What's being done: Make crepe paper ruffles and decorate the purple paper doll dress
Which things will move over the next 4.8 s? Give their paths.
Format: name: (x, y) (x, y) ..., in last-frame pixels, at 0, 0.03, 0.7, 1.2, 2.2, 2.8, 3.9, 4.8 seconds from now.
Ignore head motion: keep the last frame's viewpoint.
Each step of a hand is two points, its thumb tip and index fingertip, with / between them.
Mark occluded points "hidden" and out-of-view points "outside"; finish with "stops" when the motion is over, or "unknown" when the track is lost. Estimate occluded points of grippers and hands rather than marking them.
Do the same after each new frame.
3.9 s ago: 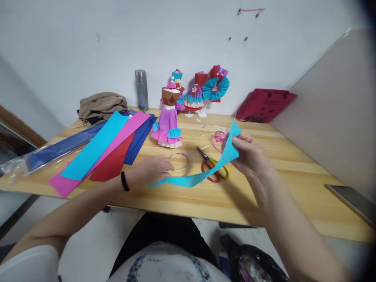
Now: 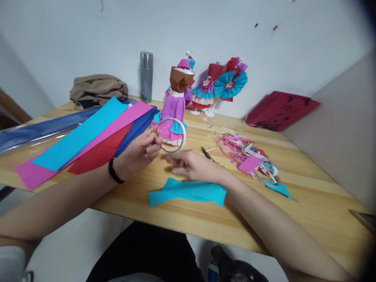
turquoise crepe paper strip: (191, 192) (191, 192) (226, 224) (214, 213) (177, 180) stops
thin white double-sided tape roll: (170, 135) (169, 135) (170, 132) (164, 127) (177, 138) (179, 140) (179, 155) (170, 148)
left hand: (156, 134)/(158, 134) (156, 134)/(158, 134) (155, 131)/(156, 131) (152, 126)/(152, 126) (163, 134)/(162, 138) (166, 140)/(164, 140) (178, 158)/(173, 160) (176, 155)/(177, 155)
right hand: (170, 170)/(163, 163) (170, 169)/(162, 159) (172, 197)/(176, 201) (182, 164)/(190, 164) (204, 126)/(189, 142) (197, 142)/(188, 142) (176, 158)/(178, 162) (170, 156)/(174, 157)

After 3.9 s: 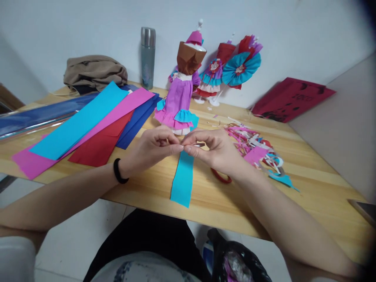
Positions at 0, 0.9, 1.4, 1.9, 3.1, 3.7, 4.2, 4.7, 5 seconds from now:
thin white double-sided tape roll: (187, 144) (177, 137) (179, 139) (182, 140) (182, 139) (178, 141) stops
left hand: (184, 147)/(179, 149) (184, 144)/(183, 144) (177, 136)/(173, 142) (175, 149)/(189, 141) (178, 145)/(185, 147) (173, 140)/(176, 145) (175, 142)/(179, 143) (178, 142)/(176, 145) (175, 141)/(171, 147)
right hand: (183, 147)/(184, 152) (177, 145)/(180, 147) (177, 147)/(185, 150) (175, 138)/(186, 146) (179, 140)/(184, 145) (176, 142)/(181, 149) (176, 143)/(179, 149) stops

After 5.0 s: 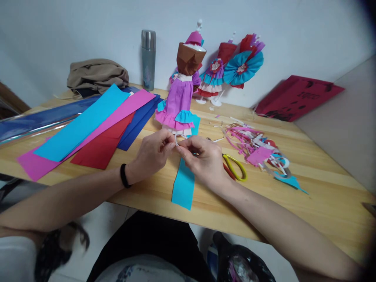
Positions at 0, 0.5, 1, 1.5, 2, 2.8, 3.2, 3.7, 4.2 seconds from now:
thin white double-sided tape roll: (177, 143) (179, 139) (180, 143) (178, 147) (178, 146) (179, 143) (178, 143) (177, 143) (180, 132)
left hand: (176, 142)/(171, 148) (174, 138)/(171, 142) (174, 144)/(181, 143) (172, 143)/(174, 147) (174, 141)/(172, 146) (176, 141)/(180, 139) (172, 144)/(179, 144) (175, 141)/(170, 147) (166, 122)/(154, 131)
right hand: (176, 146)/(178, 153) (180, 141)/(183, 147) (177, 142)/(181, 148) (176, 141)/(181, 149) (175, 143)/(181, 149) (179, 144)/(182, 149) (180, 144)/(182, 149) (177, 145)/(180, 149) (196, 130)/(195, 137)

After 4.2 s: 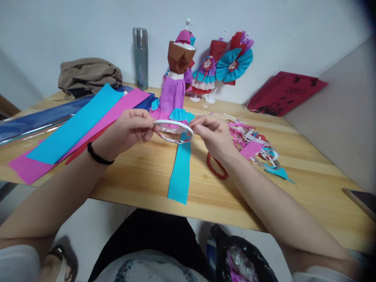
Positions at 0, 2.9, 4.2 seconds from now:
turquoise crepe paper strip: (182, 166) (255, 153) (204, 168)
thin white double-sided tape roll: (173, 131) (169, 132) (171, 139)
left hand: (159, 122)/(148, 130) (166, 132)/(166, 135) (169, 142)/(164, 146)
right hand: (188, 128)/(188, 135) (211, 127)/(217, 132) (167, 154)/(184, 155)

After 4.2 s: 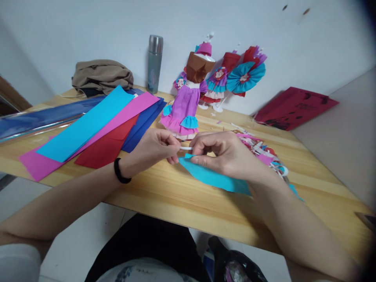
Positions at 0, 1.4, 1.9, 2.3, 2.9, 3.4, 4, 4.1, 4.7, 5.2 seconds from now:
turquoise crepe paper strip: (219, 179) (218, 173) (216, 174) (215, 176) (212, 176) (212, 172) (253, 145) (255, 146) (255, 163) (253, 161)
thin white double-sided tape roll: (185, 146) (184, 147) (183, 148) (183, 149) (182, 147) (183, 142) (222, 108) (224, 108) (222, 111) (221, 112)
left hand: (183, 149)/(177, 153) (185, 151)/(181, 160) (183, 161)/(189, 164) (186, 160)/(183, 164) (182, 155)/(181, 161) (179, 150)/(178, 156) (213, 120)/(211, 131) (214, 121)/(213, 131) (211, 122)/(210, 131) (210, 123)/(210, 132)
right hand: (183, 162)/(198, 164) (183, 157)/(195, 160) (183, 154)/(195, 160) (186, 158)/(192, 161) (186, 155)/(193, 160) (188, 152)/(195, 158) (232, 121)/(239, 129) (235, 122)/(239, 129) (228, 129)/(232, 136) (224, 127)/(229, 134)

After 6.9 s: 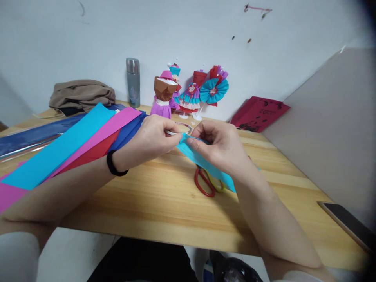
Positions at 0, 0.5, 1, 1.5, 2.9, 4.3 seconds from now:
turquoise crepe paper strip: (209, 167) (211, 166) (211, 164) (219, 151) (212, 170) (206, 156)
thin white double-sided tape roll: hidden (180, 121) (180, 121) (195, 104) (182, 127) (183, 124)
right hand: (187, 139)/(193, 144) (184, 136)/(191, 142) (182, 135)/(191, 133) (201, 122)/(201, 124) (189, 142)/(185, 144) (189, 136)/(198, 141)

